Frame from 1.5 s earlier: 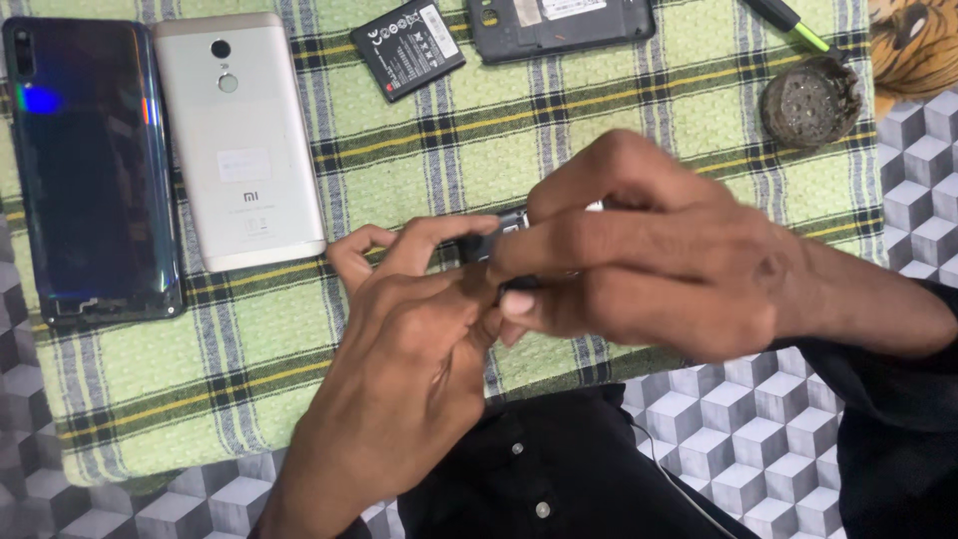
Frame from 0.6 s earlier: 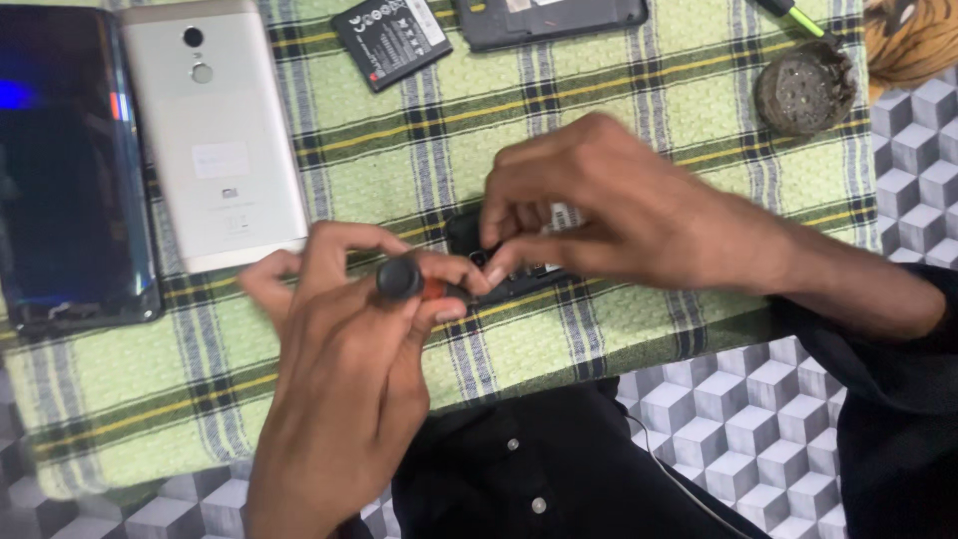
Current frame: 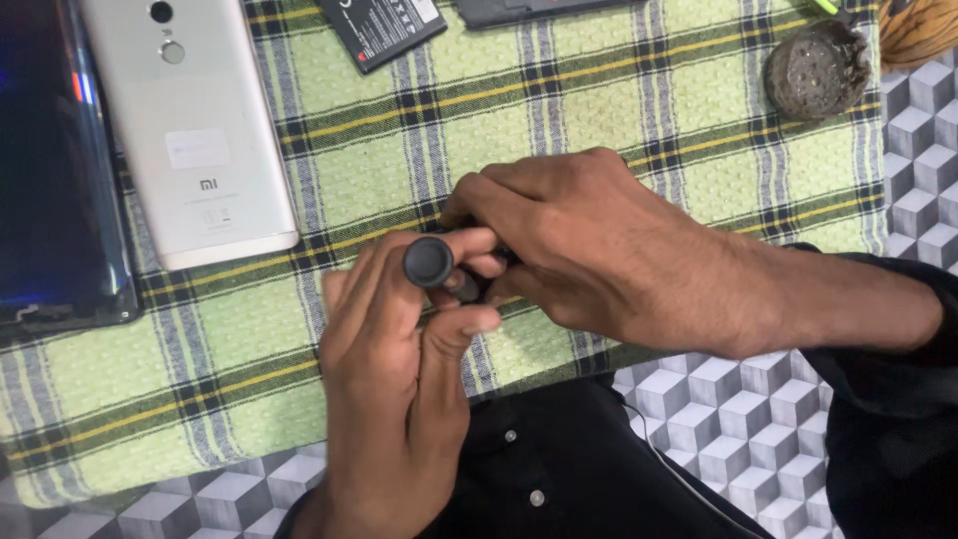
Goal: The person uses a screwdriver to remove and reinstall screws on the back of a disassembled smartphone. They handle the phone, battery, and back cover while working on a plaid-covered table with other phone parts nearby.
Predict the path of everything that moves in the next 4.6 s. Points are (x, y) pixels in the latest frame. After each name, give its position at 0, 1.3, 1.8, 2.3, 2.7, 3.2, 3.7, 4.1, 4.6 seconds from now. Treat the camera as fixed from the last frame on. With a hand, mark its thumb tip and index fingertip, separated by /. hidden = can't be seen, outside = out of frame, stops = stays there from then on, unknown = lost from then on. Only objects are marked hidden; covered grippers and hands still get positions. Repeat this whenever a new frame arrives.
orange and black screwdriver: (452, 279) (337, 264) (391, 313) (378, 309) (424, 339) (572, 156) (658, 271) (606, 320) (557, 274)
black smartphone without back cover: (516, 252) (516, 242) (512, 241) (523, 243) (528, 240) (537, 235) (546, 221) (553, 223) (552, 231)
left hand: (489, 288)/(491, 242) (296, 274)/(287, 245) (390, 321)/(397, 269) (373, 324)/(373, 284) (461, 333)/(441, 299) (380, 193)/(312, 126) (481, 289)/(473, 264) (465, 256)/(526, 155) (497, 278)/(497, 189)
right hand: (496, 266)/(486, 232) (474, 267)/(469, 230) (508, 228)/(467, 200) (456, 253)/(440, 192) (470, 269)/(484, 251) (548, 199)/(619, 78) (622, 323)/(585, 244) (681, 309)/(554, 313) (628, 246)/(519, 298)

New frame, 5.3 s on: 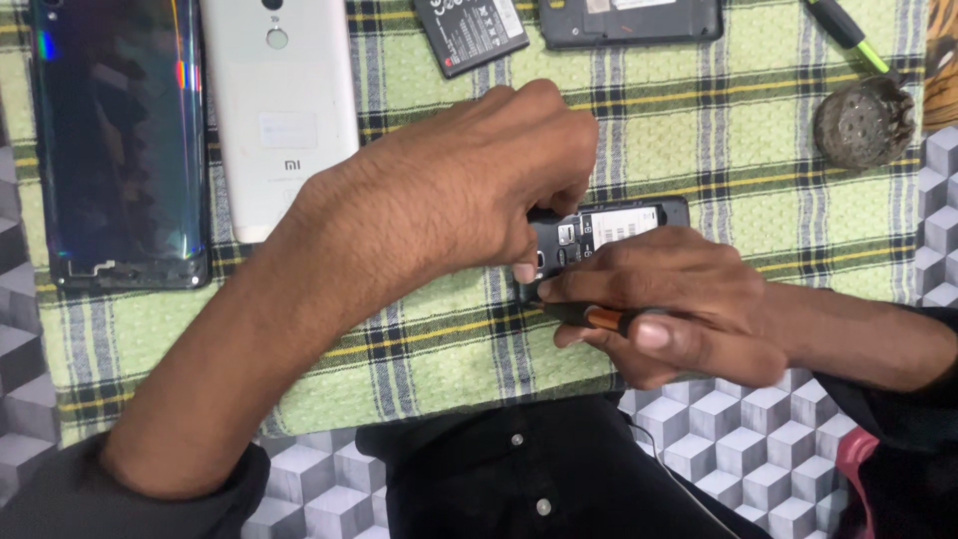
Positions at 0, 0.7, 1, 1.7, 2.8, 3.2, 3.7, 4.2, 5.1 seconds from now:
orange and black screwdriver: (593, 316) (583, 310) (566, 313) (657, 333) (769, 175) (741, 186) (753, 216) (741, 221) (769, 203)
black smartphone without back cover: (605, 249) (604, 245) (605, 249) (610, 251) (571, 265) (567, 267) (560, 268) (560, 270) (552, 256)
left hand: (533, 263)/(548, 209) (519, 274)/(533, 214) (520, 265)/(543, 213) (556, 235)/(609, 156) (635, 305)/(637, 269) (645, 309)/(631, 278) (631, 321)/(614, 300) (632, 319)/(618, 298) (584, 342)/(586, 322)
right hand: (643, 321)/(569, 303) (556, 321)/(576, 295) (551, 322)/(558, 285) (585, 346)/(676, 350) (736, 195)/(825, 131) (750, 208)/(738, 172) (852, 196)/(799, 259) (825, 200)/(799, 266) (837, 187)/(831, 247)

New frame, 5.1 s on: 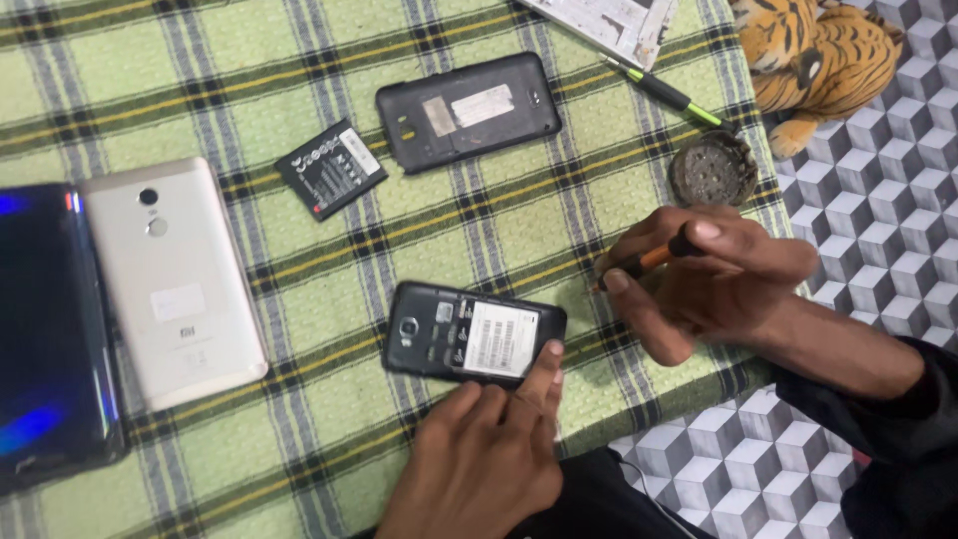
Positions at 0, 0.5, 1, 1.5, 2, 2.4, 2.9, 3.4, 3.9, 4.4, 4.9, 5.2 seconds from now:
orange and black screwdriver: (641, 262) (621, 275) (631, 255) (657, 261) (626, 296) (583, 328) (576, 344) (530, 376) (514, 384) (511, 348) (525, 355) (520, 337)
black smartphone without back cover: (474, 335) (449, 336) (454, 327) (494, 286) (493, 270) (497, 271) (498, 270) (494, 272) (490, 274) (481, 279) stops
left hand: (525, 411)/(525, 389) (525, 425)/(404, 360) (532, 395)/(385, 326) (439, 383)/(473, 310) (447, 371)/(455, 343) (454, 376)/(457, 361) (471, 368)/(445, 381) (468, 370)/(455, 370) (474, 394)/(458, 353) (537, 376)/(501, 309) (475, 381)/(491, 378) (507, 390)/(511, 348)
right hand: (688, 240)/(704, 292) (609, 271)/(686, 253) (609, 250)/(681, 230) (638, 258)/(727, 260) (608, 301)/(697, 267) (645, 268)/(564, 363) (646, 319)/(554, 341) (521, 382)/(544, 386) (536, 386)/(516, 375) (545, 360)/(576, 359) (522, 358)/(550, 358) (509, 330)/(565, 353)

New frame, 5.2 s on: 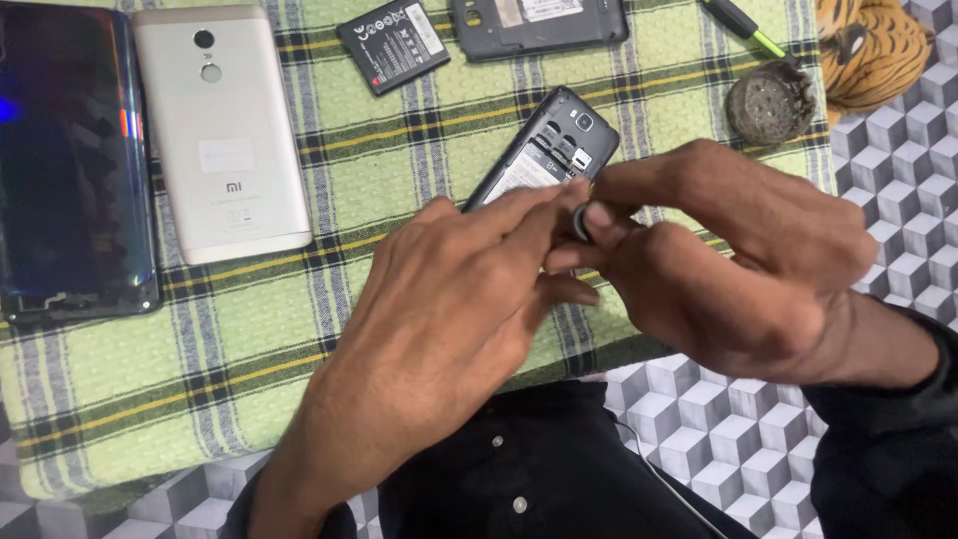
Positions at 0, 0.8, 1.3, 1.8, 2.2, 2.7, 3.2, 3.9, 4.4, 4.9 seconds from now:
orange and black screwdriver: (576, 229) (598, 214) (608, 214) (562, 259) (565, 257) (567, 254) (577, 235) (574, 257) (562, 234) (533, 261)
left hand: (551, 289)/(559, 249) (529, 247)/(532, 259) (554, 269)/(576, 243) (494, 282)/(537, 242) (542, 296)/(561, 278) (545, 267)/(539, 264) (550, 264)/(548, 239) (533, 268)/(537, 286) (545, 261)/(525, 263) (504, 272)/(508, 280)
right hand: (573, 211)/(628, 240) (565, 223)/(638, 206) (620, 215)/(669, 211) (585, 255)/(616, 262) (567, 259)/(617, 271) (551, 252)/(624, 257) (589, 215)/(639, 224) (569, 303)/(647, 266) (562, 238)/(602, 220) (545, 269)/(563, 248)

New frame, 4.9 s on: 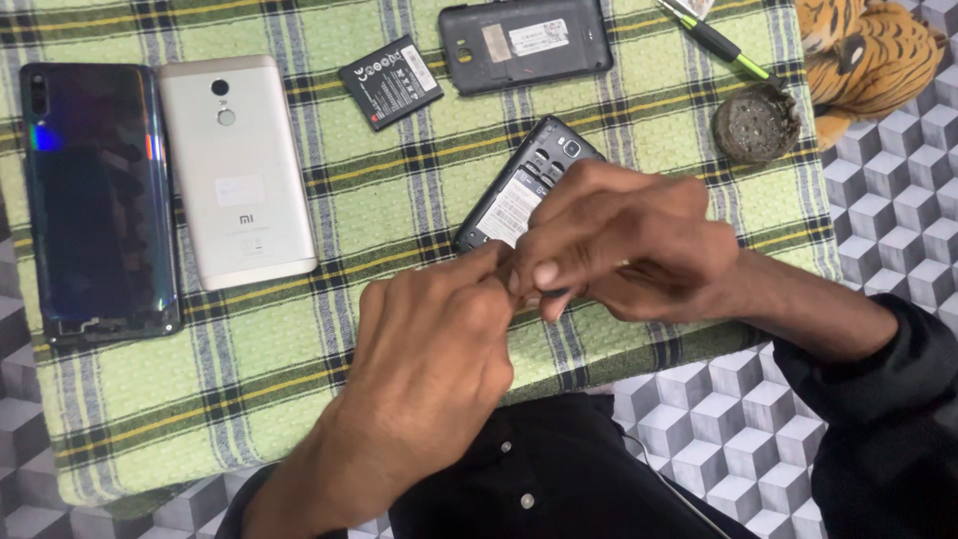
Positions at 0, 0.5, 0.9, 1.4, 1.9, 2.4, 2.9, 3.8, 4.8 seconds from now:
orange and black screwdriver: (524, 281) (545, 266) (543, 276) (603, 226) (645, 156) (701, 140) (732, 133) (843, 89) (783, 107)
black smartphone without back cover: (530, 198) (525, 200) (528, 202) (536, 200) (532, 199) (515, 211) (516, 218) (534, 166) (508, 255)
left hand: (496, 292)/(500, 299) (510, 283)/(518, 302) (505, 288)/(508, 315) (470, 285)/(480, 248) (489, 315)/(493, 299) (466, 302)/(442, 254) (506, 263)/(443, 229) (494, 225)/(493, 205) (469, 267)/(473, 243)
right hand: (537, 288)/(553, 268) (535, 281)/(592, 274) (521, 279)/(600, 275) (639, 214)/(696, 192) (702, 150)/(751, 111) (788, 139)/(841, 91) (831, 137)/(793, 82) (817, 144)/(824, 90) (758, 122)/(818, 69)

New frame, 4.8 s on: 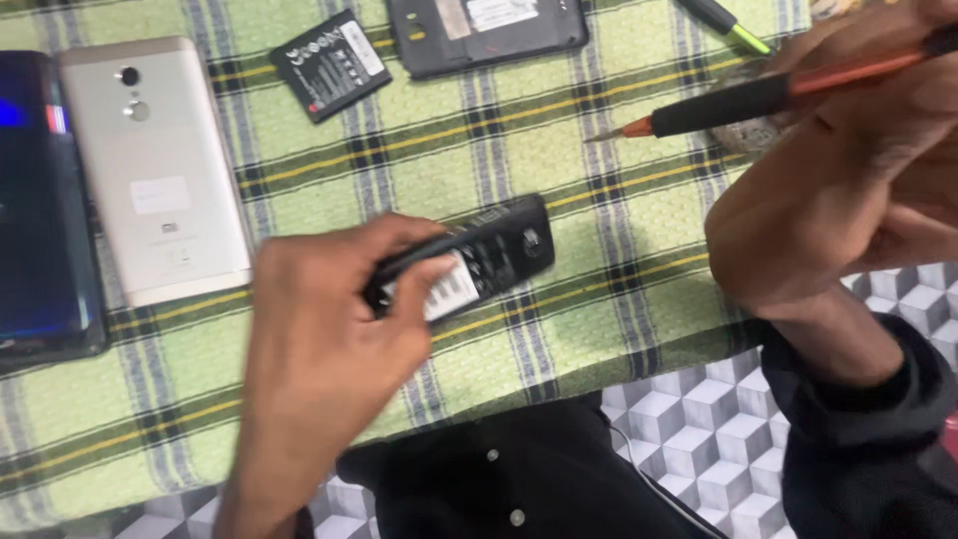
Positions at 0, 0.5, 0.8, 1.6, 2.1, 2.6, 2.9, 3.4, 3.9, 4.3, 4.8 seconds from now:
orange and black screwdriver: (778, 93) (598, 87) (500, 133) (516, 171) stops
black smartphone without back cover: (460, 265) (468, 262) (467, 261) (467, 261) (467, 261) (467, 261) (467, 261) (467, 261) (467, 261) (467, 261) (477, 274)
left hand: (432, 267)/(437, 241) (487, 323)/(445, 217) (486, 331)/(457, 217) (494, 324)/(467, 222) (494, 326)/(453, 208) (461, 307)/(415, 229) (514, 335)/(509, 313) (518, 345)/(506, 338) (512, 327)/(493, 306) (349, 344)/(335, 311) (452, 382)/(383, 277)
right hand: (752, 108)/(826, 42) (536, 109)/(559, 50) (487, 170)/(474, 103) (597, 44)/(594, 28) (610, 57)/(599, 16) (619, 33)/(615, 22) (532, 276)/(521, 264) (534, 329)/(516, 315) (545, 299)/(536, 295) (616, 267)/(610, 253) (633, 335)/(614, 320)

